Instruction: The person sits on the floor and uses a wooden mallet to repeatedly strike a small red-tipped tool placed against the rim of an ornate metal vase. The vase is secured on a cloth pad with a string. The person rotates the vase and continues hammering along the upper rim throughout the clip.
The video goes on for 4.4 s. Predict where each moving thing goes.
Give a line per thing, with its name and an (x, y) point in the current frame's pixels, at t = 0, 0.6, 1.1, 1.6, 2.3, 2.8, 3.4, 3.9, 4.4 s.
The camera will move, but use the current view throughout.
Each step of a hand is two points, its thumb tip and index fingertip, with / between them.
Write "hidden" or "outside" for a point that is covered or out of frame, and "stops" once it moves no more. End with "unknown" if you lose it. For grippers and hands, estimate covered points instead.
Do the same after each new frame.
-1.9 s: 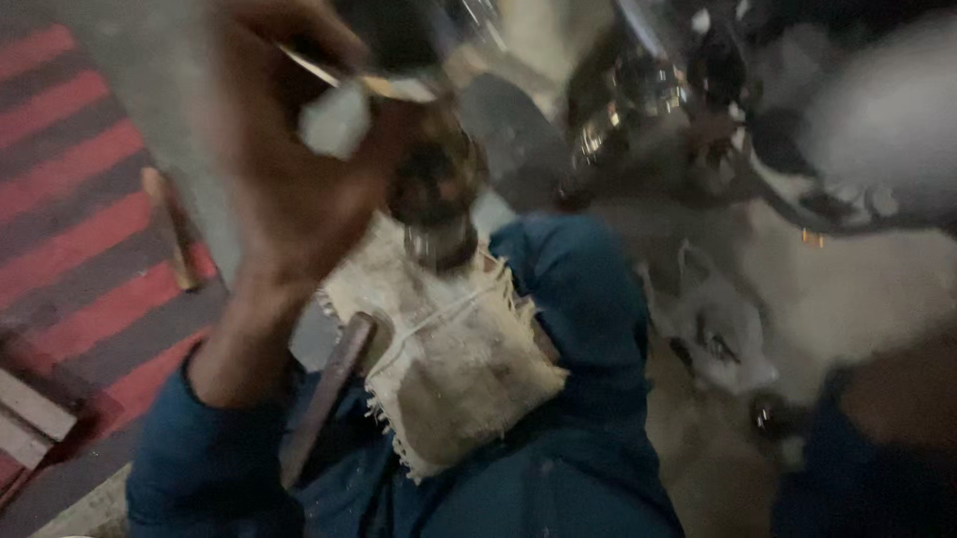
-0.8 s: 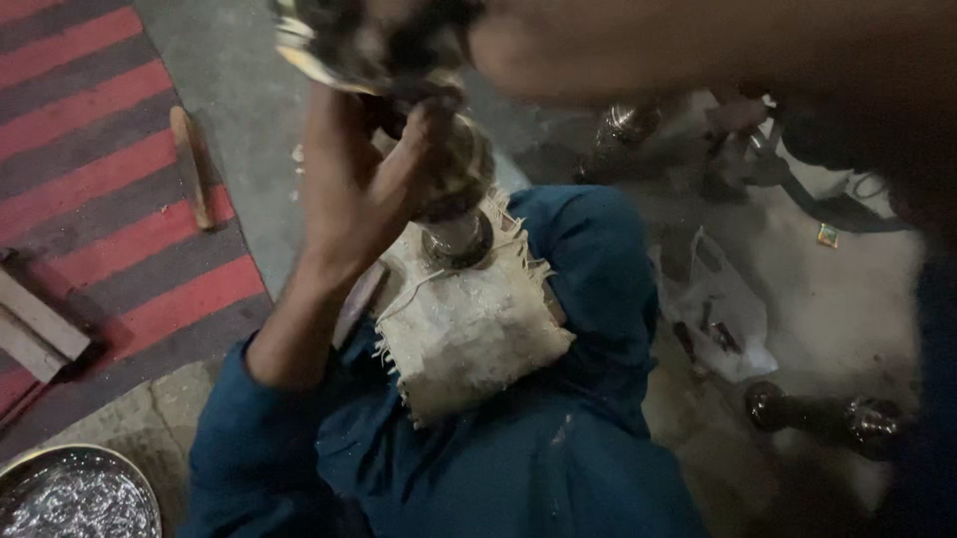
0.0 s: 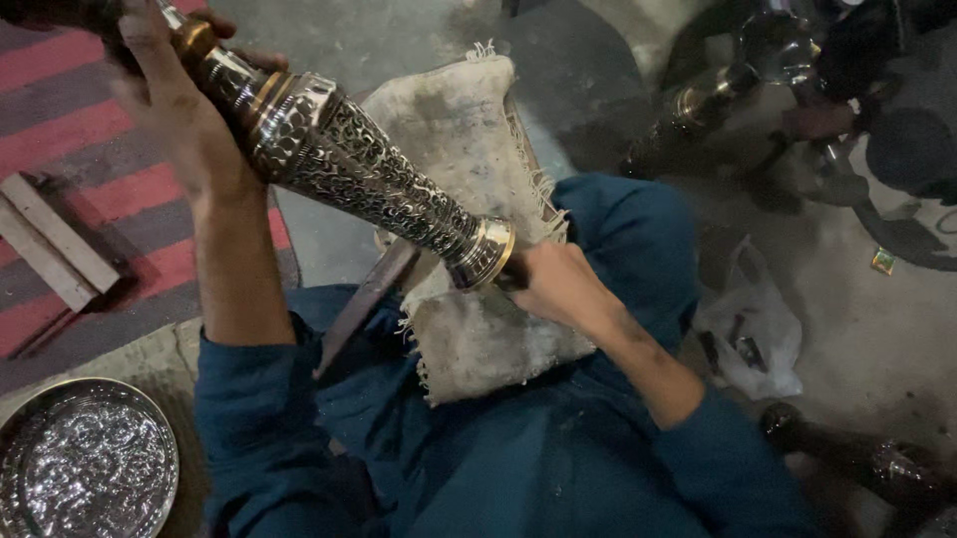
ornate engraved metal vase: (307, 134) (434, 154) (474, 199) (480, 179) stops
dark wooden mallet stick: (363, 303) (363, 303) (363, 303) (363, 303) (268, 222) (340, 250) (355, 241) (347, 229) (343, 225)
small red-tipped chisel: (514, 271) (529, 279) (550, 303) (599, 159) (430, 117) (410, 148) stops
white string: (441, 294) (463, 302) (485, 301) (487, 293) stops
left hand: (133, 41)/(172, 21) outside/(384, 2) (449, 93)/(447, 97) (354, 171)/(346, 154) (355, 240)/(321, 201) (384, 280)/(358, 250) (384, 268)/(339, 233) (374, 263)/(332, 201) (367, 253)/(317, 201)
right hand: (509, 287)/(509, 272) (501, 275)/(523, 282) (518, 299)/(527, 293) (596, 163)/(589, 157) (427, 139)/(412, 131) (411, 154)/(400, 162) (410, 155)/(392, 158) (410, 152)/(388, 152) (414, 151)/(397, 159)

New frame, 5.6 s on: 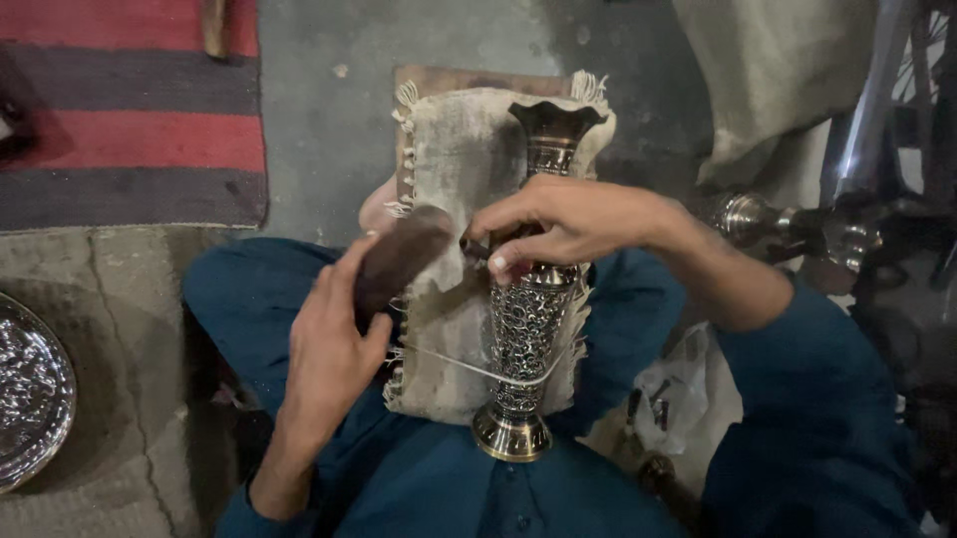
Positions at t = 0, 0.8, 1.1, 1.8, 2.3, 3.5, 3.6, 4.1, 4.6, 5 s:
dark wooden mallet stick: (389, 269) (354, 274) (376, 269) (406, 235) (407, 230) (411, 224) (419, 226) (415, 239) (382, 242) (387, 228)
small red-tipped chisel: (486, 253) (518, 240) (526, 239) (531, 242) (528, 242) (526, 244) (526, 243) (517, 241) (536, 245) (547, 249)
left hand: (384, 311)/(361, 234) (366, 314)/(342, 238) (394, 318)/(368, 244) (391, 287)/(398, 198) (388, 274)/(389, 188) (385, 271)/(405, 182) (391, 274)/(405, 184) (388, 282)/(383, 196) (387, 287)/(378, 201) (398, 281)/(393, 192)
right hand: (494, 271)/(469, 257) (511, 259)/(484, 245) (527, 258)/(508, 226) (524, 271)/(513, 254) (529, 269)/(511, 251) (532, 262)/(511, 251) (530, 257)/(505, 248) (521, 257)/(496, 246) (550, 262)/(533, 250) (549, 263)/(532, 232)

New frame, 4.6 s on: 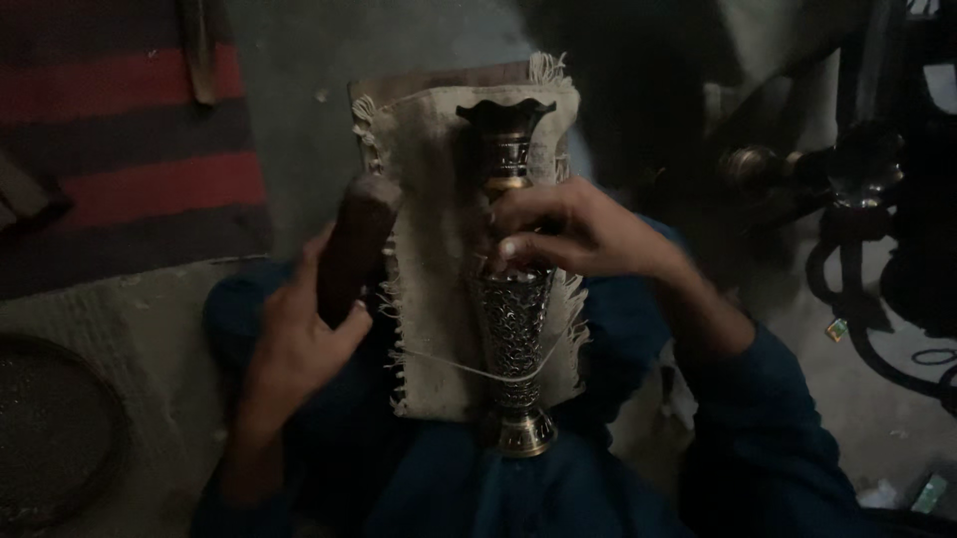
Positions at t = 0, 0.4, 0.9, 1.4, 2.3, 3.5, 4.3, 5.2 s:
dark wooden mallet stick: (353, 257) (351, 244) (401, 239) (397, 243) (398, 231) (371, 261) (432, 243) (436, 246)
small red-tipped chisel: (495, 239) (506, 242) (502, 243) (504, 247) (506, 247) (516, 251) (520, 254) (527, 256)
left hand: (366, 300)/(341, 220) (372, 293)/(348, 210) (372, 278)/(377, 194) (381, 276)/(377, 191) (371, 269)/(380, 178) (382, 309)/(359, 228) (387, 294)/(420, 210) (396, 275)/(412, 195)
right hand: (509, 254)/(494, 244) (510, 256)/(489, 227) (509, 263)/(492, 246) (513, 267)/(498, 252) (514, 269)/(494, 256) (537, 270)/(514, 251) (535, 273)/(514, 251) (541, 272)/(521, 260)

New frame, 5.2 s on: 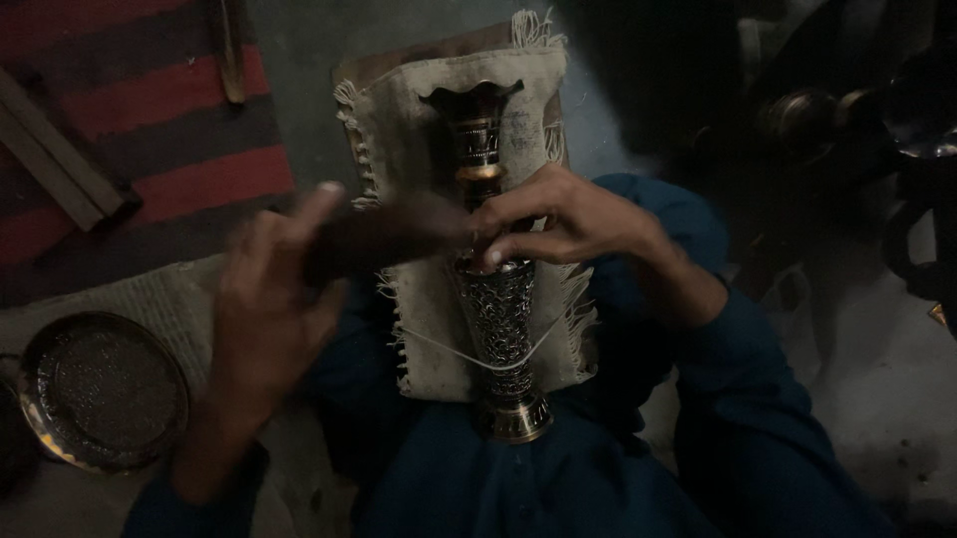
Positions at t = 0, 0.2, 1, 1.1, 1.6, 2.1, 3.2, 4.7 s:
dark wooden mallet stick: (374, 239) (363, 237) (306, 234) (367, 231) (375, 261) (383, 245) (417, 244) (376, 292)
small red-tipped chisel: (478, 242) (476, 241) (463, 240) (462, 237) (493, 247) (493, 250) (504, 250) (558, 230)
left hand: (345, 268)/(327, 191) (341, 264)/(321, 185) (340, 257)/(299, 182) (327, 271)/(321, 195) (366, 313)/(349, 226) (360, 296)/(347, 216) (365, 271)/(359, 196) (367, 332)/(366, 270)
right hand: (493, 259)/(473, 247) (494, 258)/(469, 241) (479, 252)/(453, 222) (480, 258)/(461, 238) (512, 262)/(484, 236) (515, 266)/(489, 246) (523, 264)/(497, 248) (531, 266)/(543, 231)

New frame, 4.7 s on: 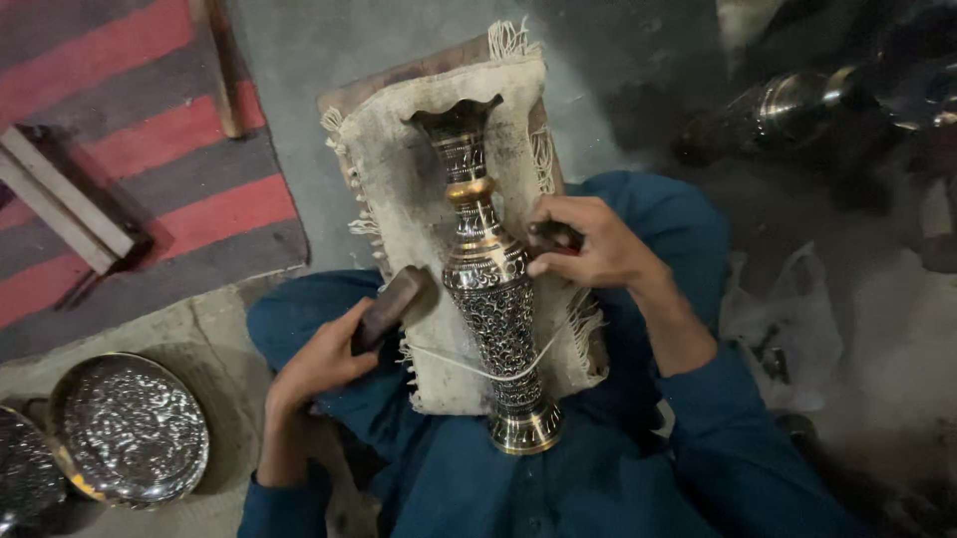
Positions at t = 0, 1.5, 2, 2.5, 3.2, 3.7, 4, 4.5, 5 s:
dark wooden mallet stick: (381, 314) hidden (376, 318) (361, 333) (366, 347) (358, 340) (344, 332) (341, 320) (359, 307)
small red-tipped chisel: (555, 238) hidden (541, 252) (418, 273) (417, 282) (416, 281) (418, 282) (424, 275) (429, 270)
left hand: (376, 353)/(371, 292) (483, 181)/(489, 171) (365, 263)/(349, 225) (404, 375)/(369, 319) (409, 381)/(358, 334) (388, 370)/(323, 316) (371, 362)/(317, 306) (366, 345)/(301, 299) (359, 339)/(306, 294)
right hand: (531, 276)/(540, 240) (616, 502)/(631, 476) (551, 263)/(533, 234) (432, 301)/(417, 276) (433, 301)/(426, 287) (431, 303)/(422, 289) (435, 299)/(418, 282) (440, 296)/(431, 282) (445, 297)/(435, 285)

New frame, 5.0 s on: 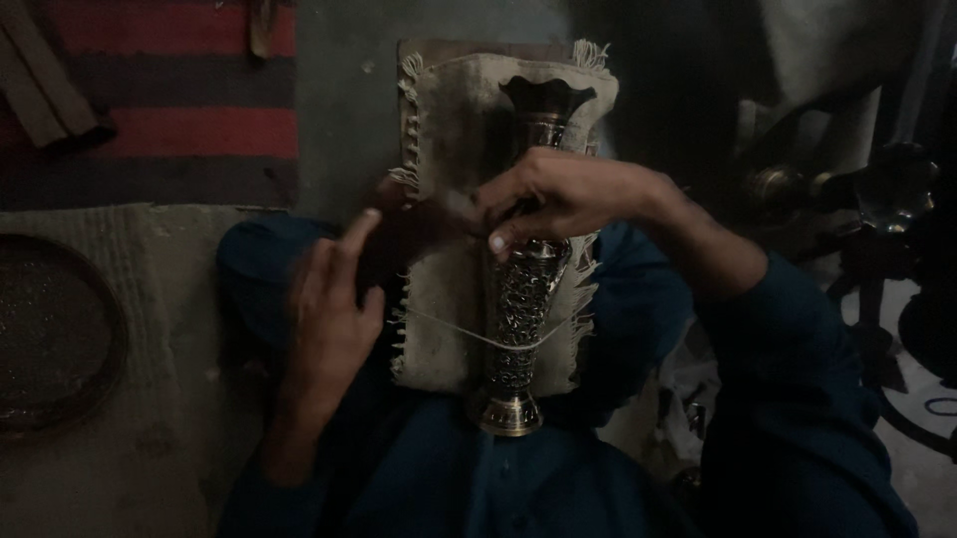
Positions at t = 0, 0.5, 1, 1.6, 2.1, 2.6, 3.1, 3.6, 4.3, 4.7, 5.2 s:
dark wooden mallet stick: (401, 244) (380, 239) (382, 254) (360, 249) (390, 222) (419, 198) (396, 182) (417, 193) (379, 166) (400, 169) (418, 201)
small red-tipped chisel: (486, 226) (474, 225) (463, 234) (485, 203) (511, 211) (510, 211) (507, 213) (513, 212) (506, 213) (506, 209) (498, 202)
left hand: (374, 282)/(350, 215) (391, 282)/(362, 211) (406, 299)/(369, 232) (375, 288)/(345, 225) (389, 283)/(379, 205) (379, 254)/(387, 171) (379, 239)/(378, 147) (369, 227)/(378, 146) (378, 226)/(387, 140) (374, 229)/(396, 144) (405, 258)/(401, 166)
right hand: (497, 253)/(481, 244) (484, 247)/(462, 237) (479, 250)/(459, 243) (499, 229)/(473, 210) (521, 229)/(501, 193) (516, 237)/(499, 199) (516, 235)/(501, 209) (515, 240)/(509, 227) (517, 237)/(500, 217) (520, 229)/(493, 208) (511, 222)/(487, 201)

